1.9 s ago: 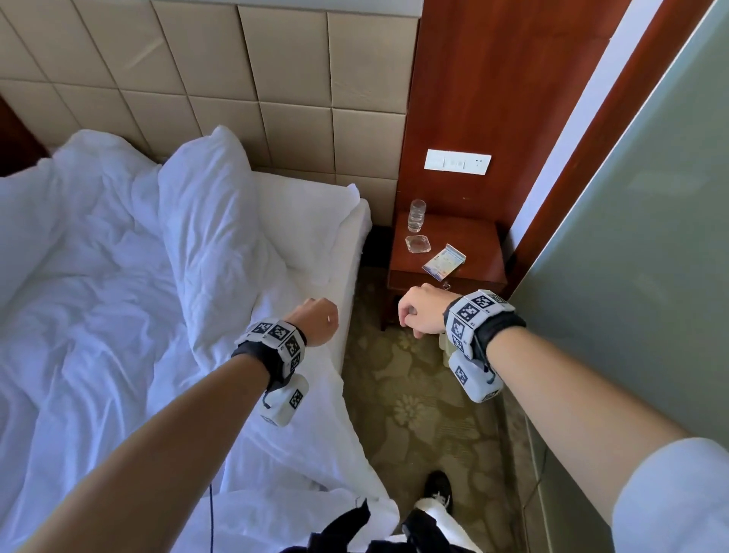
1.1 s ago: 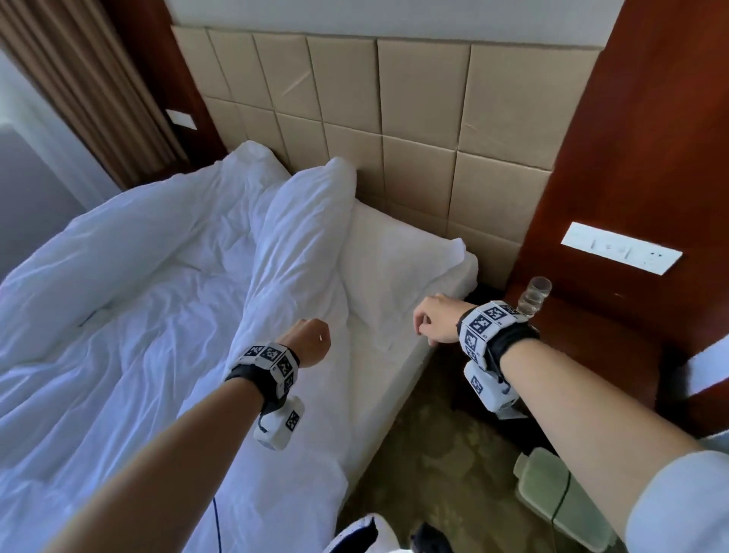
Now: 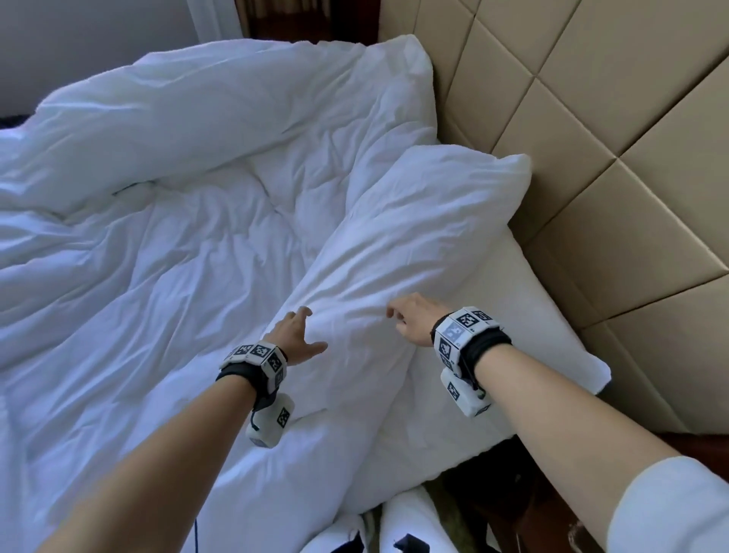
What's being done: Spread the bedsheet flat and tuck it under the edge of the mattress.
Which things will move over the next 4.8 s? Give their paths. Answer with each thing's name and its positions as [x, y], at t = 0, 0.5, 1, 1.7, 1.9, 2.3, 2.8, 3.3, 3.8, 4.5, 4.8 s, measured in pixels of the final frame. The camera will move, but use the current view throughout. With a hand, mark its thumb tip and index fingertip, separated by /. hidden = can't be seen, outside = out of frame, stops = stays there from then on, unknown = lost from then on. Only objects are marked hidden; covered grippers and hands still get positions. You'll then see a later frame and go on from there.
white duvet bedsheet: [216, 251] [216, 249] [201, 254] [329, 247] [381, 256] [553, 300] [528, 317] stops
left hand: [325, 343]/[310, 314] [330, 349]/[334, 354] [361, 320]/[354, 324] [511, 293]/[491, 266] [630, 335]/[636, 283] outside [670, 500]/[671, 484] [606, 474]/[597, 461] [609, 429]/[609, 428] [634, 423]/[635, 416] [632, 379]/[634, 363]
right hand: [403, 321]/[389, 315] [390, 312]/[358, 292] [378, 322]/[366, 311] [542, 415]/[510, 385] [647, 432]/[625, 407] outside outside outside outside/[719, 458] [728, 469]/[704, 451] [692, 416]/[693, 391]

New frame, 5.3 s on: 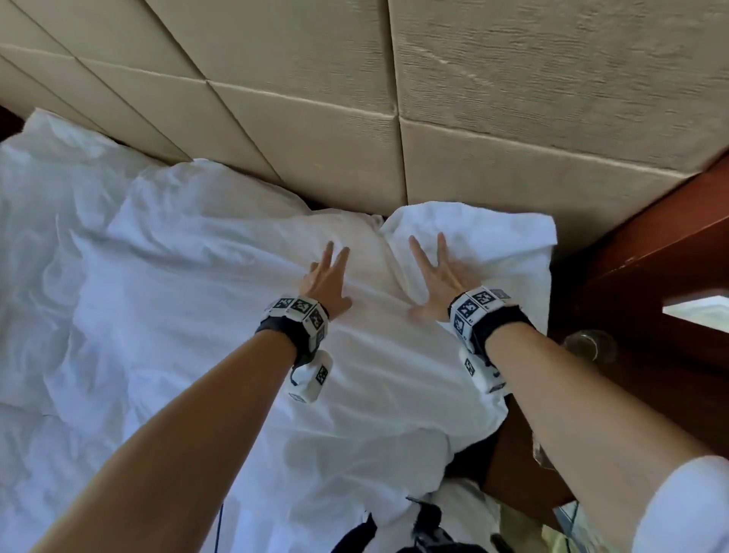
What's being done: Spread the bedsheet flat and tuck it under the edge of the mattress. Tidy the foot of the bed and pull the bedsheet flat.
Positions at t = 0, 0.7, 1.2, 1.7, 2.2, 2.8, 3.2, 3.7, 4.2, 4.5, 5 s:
white duvet bedsheet: [216, 314] [305, 325] [299, 318] [321, 309] [285, 320] [121, 471] stops
left hand: [350, 303]/[346, 249] [385, 280]/[389, 276] [410, 369]/[418, 294] [408, 361]/[412, 296] [398, 370]/[401, 325] outside/[221, 544] outside outside unknown
right hand: [407, 314]/[417, 237] [540, 294]/[529, 276] [451, 333]/[486, 297] [442, 290]/[477, 283] [456, 346]/[469, 333] [334, 429]/[343, 416] outside outside outside outside outside

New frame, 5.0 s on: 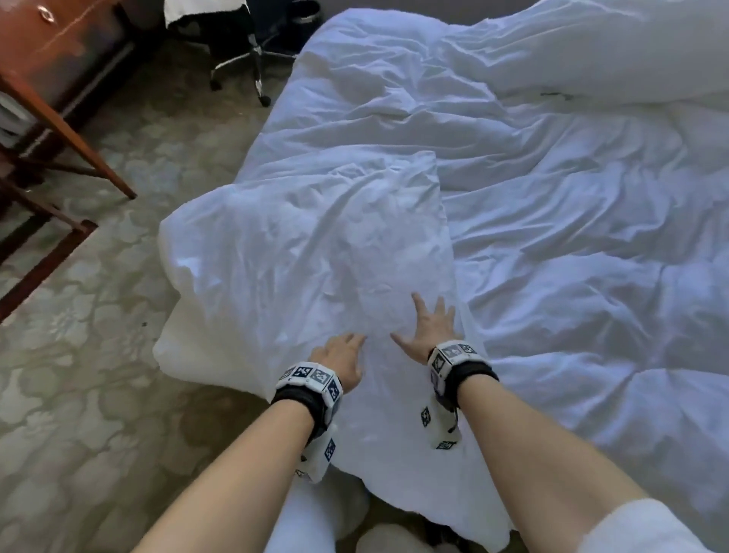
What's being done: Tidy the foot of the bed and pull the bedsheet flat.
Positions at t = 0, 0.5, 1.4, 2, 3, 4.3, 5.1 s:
white duvet bedsheet: [524, 228] [497, 226] [259, 159] [205, 72] outside [506, 191] [506, 191]
left hand: [357, 365]/[364, 332] [328, 332]/[363, 278] [6, 349]/[4, 327] [51, 203]/[57, 195] outside outside outside
right hand: [390, 334]/[414, 293] [367, 356]/[364, 337] [47, 266]/[150, 231] [55, 169]/[115, 209] outside outside outside

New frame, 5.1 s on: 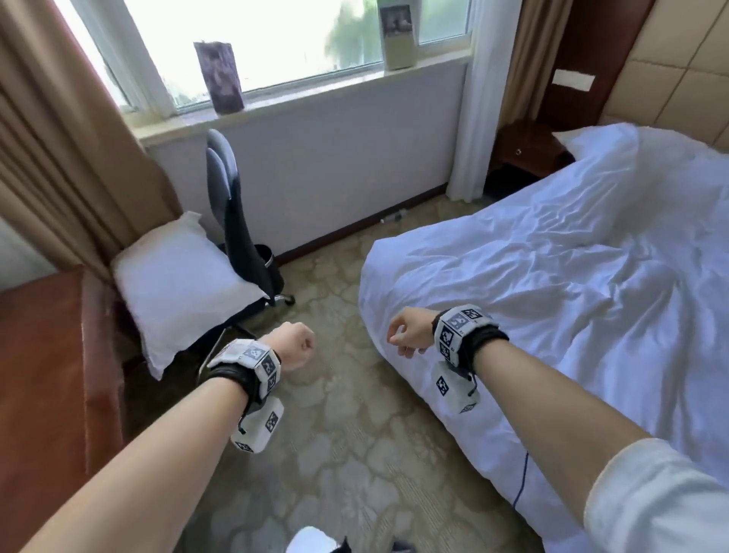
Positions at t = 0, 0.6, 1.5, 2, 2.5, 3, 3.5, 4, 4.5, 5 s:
white duvet bedsheet: [592, 285] [592, 285] [592, 285] [592, 285] [592, 285] [592, 285] [592, 285] [662, 259] [645, 186] [609, 177]
left hand: [305, 351]/[309, 361] [316, 224]/[318, 230] [402, 141]/[400, 146] [436, 120]/[432, 121] [474, 109]/[471, 113] [546, 96]/[542, 99] [614, 122]/[635, 122] [605, 152]/[619, 160] [614, 101]/[615, 110] [579, 94]/[576, 96]
right hand: [391, 338]/[390, 345] [380, 219]/[379, 226] [438, 151]/[440, 155] [462, 140]/[467, 145] [494, 133]/[500, 139] [566, 120]/[574, 126] [595, 148]/[624, 159] [588, 163]/[590, 171] [582, 105]/[584, 98] [540, 101]/[539, 104]

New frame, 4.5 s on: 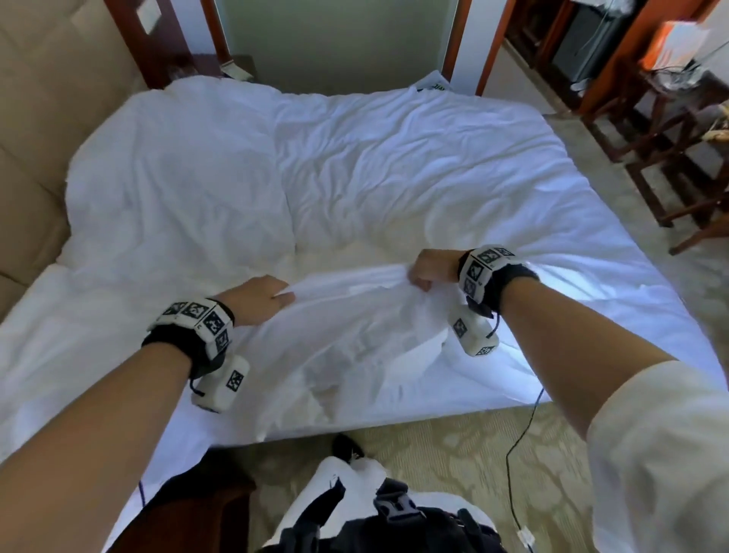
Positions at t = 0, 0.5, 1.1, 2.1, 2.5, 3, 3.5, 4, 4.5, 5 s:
white duvet bedsheet: [347, 234] [347, 280] [347, 280] [347, 280] [347, 280] [347, 280] [109, 341] [109, 330] [119, 322] [108, 340]
left hand: [293, 294]/[284, 299] [303, 388]/[304, 396] [158, 383]/[162, 393] [86, 288]/[96, 296] [6, 374]/[14, 378] outside [66, 490]/outside [15, 471]/[24, 464] [67, 462]/[71, 462] [55, 474]/[28, 499]
right hand: [425, 290]/[422, 290] [484, 387]/[474, 394] [377, 355]/[368, 365] [234, 225]/[233, 237] [155, 268]/[155, 282] [65, 364]/[59, 362] [104, 415]/[50, 414] [104, 415]/[53, 407] [111, 417]/[63, 412] [112, 424]/[67, 416]

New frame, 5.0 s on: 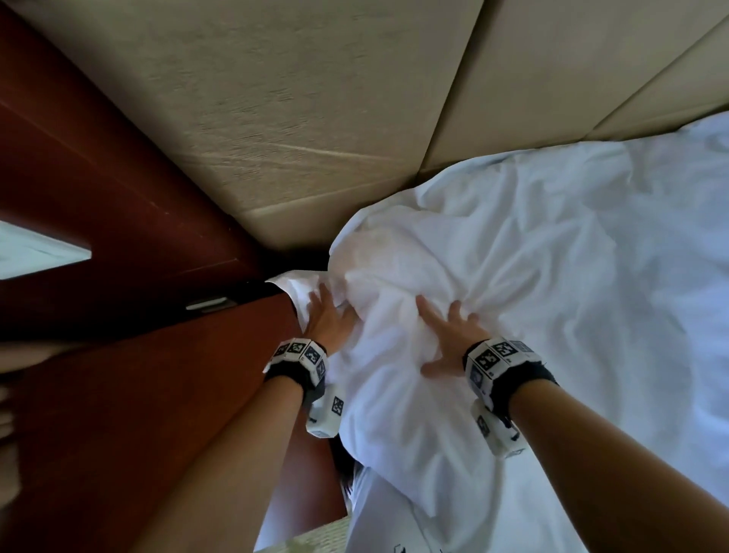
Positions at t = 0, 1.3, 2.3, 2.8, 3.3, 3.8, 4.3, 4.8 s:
white duvet bedsheet: [547, 314] outside outside outside outside outside outside outside
left hand: [350, 306]/[321, 282] [528, 480]/[497, 407] unknown
right hand: [424, 372]/[420, 297] outside unknown

